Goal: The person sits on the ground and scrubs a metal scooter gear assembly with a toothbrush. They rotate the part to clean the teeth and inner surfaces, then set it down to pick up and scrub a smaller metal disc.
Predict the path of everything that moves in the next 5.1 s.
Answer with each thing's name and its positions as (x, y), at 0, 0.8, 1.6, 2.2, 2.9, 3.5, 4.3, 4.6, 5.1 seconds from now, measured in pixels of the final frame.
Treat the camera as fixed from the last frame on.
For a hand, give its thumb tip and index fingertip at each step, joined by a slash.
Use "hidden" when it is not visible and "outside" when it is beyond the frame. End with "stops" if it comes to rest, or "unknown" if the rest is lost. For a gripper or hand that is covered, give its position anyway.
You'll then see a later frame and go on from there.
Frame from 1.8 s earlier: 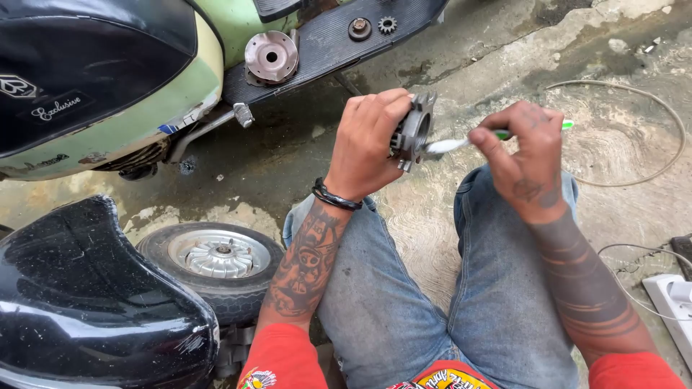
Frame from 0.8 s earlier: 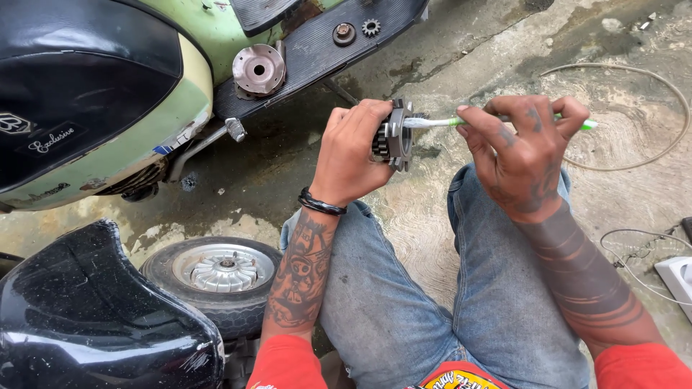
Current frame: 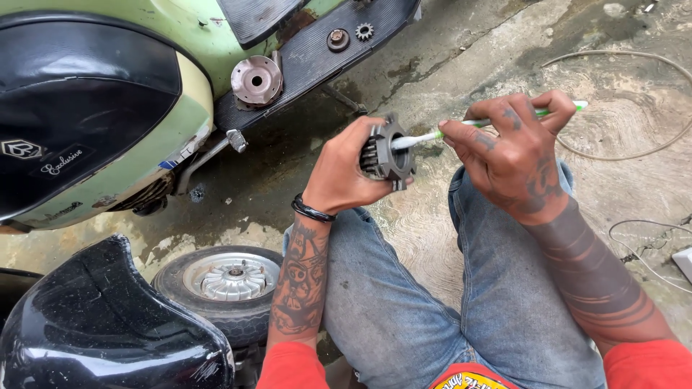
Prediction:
dark metal gear assembly: (386, 152) (383, 167) (387, 193) (395, 193) (396, 211) (386, 201) (403, 176) (402, 153) (396, 144)
green and white toothbrush: (489, 122) (479, 152) (499, 154) (500, 148) (490, 163) (501, 164) (510, 109) (484, 132) (492, 148)
left hand: (409, 180)/(389, 128) (404, 198)/(389, 157) (366, 181)/(391, 189) (387, 171)/(384, 197) (392, 185)/(380, 209) (365, 169)/(392, 192) (385, 206)/(406, 147) (385, 178)/(396, 123) (399, 169)/(389, 121)
right hand: (446, 129)/(440, 124) (446, 154)/(440, 153) (455, 151)/(434, 159) (454, 151)/(437, 159) (450, 181)/(437, 180) (464, 163)/(442, 173) (505, 115)/(494, 109) (462, 145)/(458, 130) (455, 143)/(450, 129)

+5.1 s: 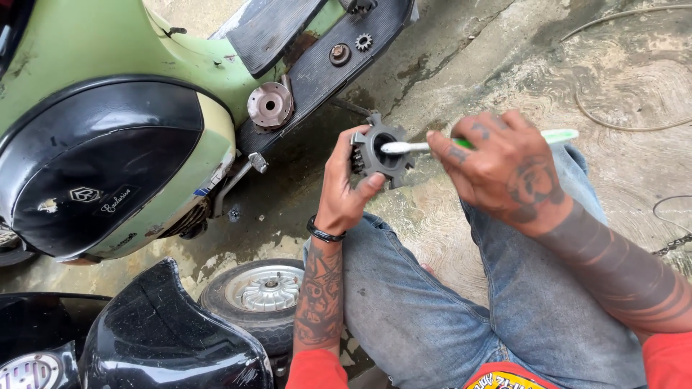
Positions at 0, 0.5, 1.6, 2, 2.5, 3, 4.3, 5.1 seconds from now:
dark metal gear assembly: (381, 152) (395, 160) (380, 154) (389, 157) (378, 155) (389, 163) (381, 156) (377, 158)
green and white toothbrush: (476, 143) (471, 141) (479, 125) (488, 120) (478, 140) (498, 133) (484, 171) (490, 131)
left hand: (383, 177)/(374, 131) (419, 204)/(384, 139) (404, 200)/(364, 136) (419, 198)/(380, 142) (407, 197)/(360, 140) (408, 208)/(371, 146) (406, 194)/(364, 135) (408, 200)/(360, 142)
right hand: (438, 143)/(431, 130) (443, 149)/(436, 147) (450, 141)/(447, 129) (448, 135)/(436, 137) (447, 144)/(429, 145) (454, 135)/(440, 134) (451, 166)/(444, 157) (451, 148)/(444, 136)

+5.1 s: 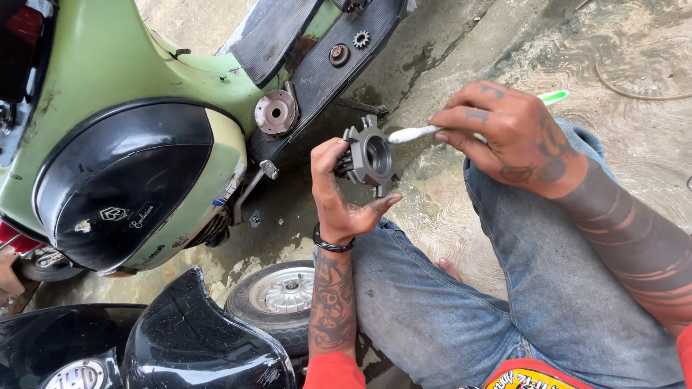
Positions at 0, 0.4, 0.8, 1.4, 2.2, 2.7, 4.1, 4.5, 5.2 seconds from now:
dark metal gear assembly: (367, 157) (372, 158) (377, 155) (379, 159) (381, 172) (391, 171) (388, 173) stops
green and white toothbrush: (477, 119) (479, 116) (482, 127) (485, 113) (474, 152) (499, 116) (485, 164) (465, 162) (491, 132)
left hand: (401, 196)/(348, 142) (408, 191)/(354, 150) (406, 186)/(369, 152) (410, 189)/(371, 157) (412, 193)/(372, 179) (419, 205)/(379, 157) (411, 212)/(386, 150) (406, 212)/(385, 151) (405, 204)/(383, 150)
right hand: (440, 140)/(431, 128) (441, 133)/(431, 123) (441, 149)/(429, 143) (443, 132)/(433, 124) (440, 174)/(425, 161) (448, 138)/(431, 137) (446, 178)/(436, 169) (443, 175)/(437, 160) (440, 150)/(428, 142)

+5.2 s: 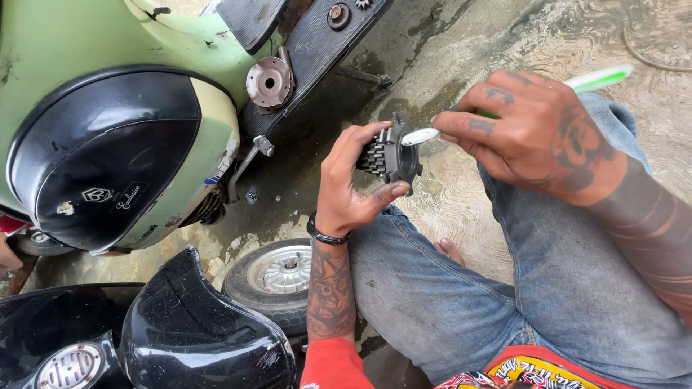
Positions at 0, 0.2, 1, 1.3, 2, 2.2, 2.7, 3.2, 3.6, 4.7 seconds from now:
dark metal gear assembly: (391, 155) (388, 150) (390, 148) (384, 147) (371, 140) (370, 143) (377, 143) (377, 148) (371, 154) (373, 165)
green and white toothbrush: (512, 108) (511, 110) (506, 136) (494, 104) (471, 109) (465, 129) (463, 145) (467, 117) (465, 132) (466, 124)
left hand: (412, 188)/(389, 128) (406, 182)/(383, 124) (422, 192)/(383, 122) (418, 180)/(377, 120) (405, 167)/(362, 112) (401, 170)/(362, 117) (404, 166)/(367, 119) (405, 171)/(369, 119) (393, 173)/(368, 126) (390, 168)/(368, 141)
right hand: (452, 129)/(441, 119) (453, 133)/(436, 126) (441, 151)/(430, 141) (436, 132)/(427, 121) (429, 120)/(416, 111) (429, 134)/(413, 127) (426, 156)/(412, 147) (429, 134)/(411, 121) (427, 157)/(414, 147) (428, 144)/(414, 132)

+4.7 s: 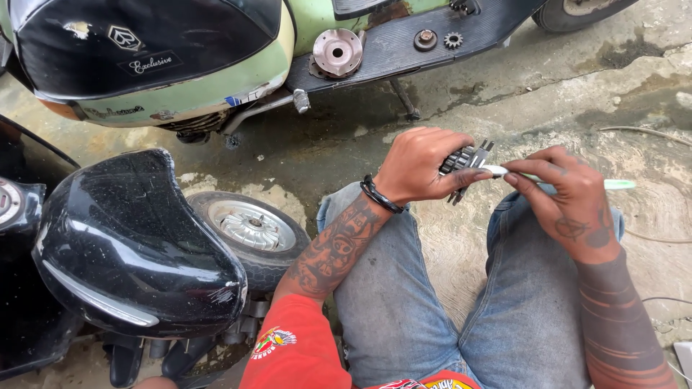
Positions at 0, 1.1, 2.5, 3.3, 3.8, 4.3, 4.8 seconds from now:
dark metal gear assembly: (466, 168) (455, 166) (450, 169) (453, 170) (453, 170) (456, 179) (447, 174)
green and white toothbrush: (557, 179) (551, 176) (529, 185) (567, 175) (538, 187) (522, 197) (538, 192)
left hand: (487, 177)/(469, 146) (474, 169)/(444, 163) (470, 168)/(441, 164) (465, 152)/(464, 157) (473, 157)/(464, 155) (479, 174)/(460, 163) (471, 163)/(454, 162)
right hand: (512, 178)/(507, 163) (511, 180)/(508, 164) (490, 193)/(485, 176) (518, 169)/(518, 161) (484, 192)/(484, 185) (476, 190)/(473, 184) (481, 179)/(474, 181)

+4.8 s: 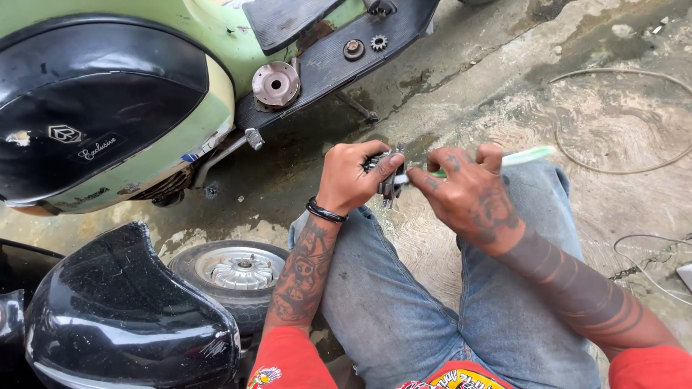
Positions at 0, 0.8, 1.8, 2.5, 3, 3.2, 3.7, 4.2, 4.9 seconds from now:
dark metal gear assembly: (387, 174) (392, 173) (393, 176) (352, 193) (368, 181) (372, 178) (383, 175) (380, 173) (388, 178)
green and white toothbrush: (471, 168) (485, 162) (453, 192) (491, 167) (467, 168) (464, 156) (465, 164) (460, 165) (468, 163)
left hand: (402, 158)/(393, 160) (396, 151)/(396, 166) (393, 152)/(396, 165) (319, 190)/(368, 168) (350, 179)/(374, 154) (355, 170)/(377, 152) (382, 164)/(385, 151) (369, 159)/(378, 148) (419, 192)/(387, 155)
right hand: (417, 170)/(413, 173) (426, 158)/(422, 170) (426, 190)/(421, 192) (494, 170)/(477, 160) (462, 180)/(446, 161) (464, 158)/(451, 152) (436, 164)/(419, 162) (454, 171)/(448, 155) (451, 159)/(462, 165)

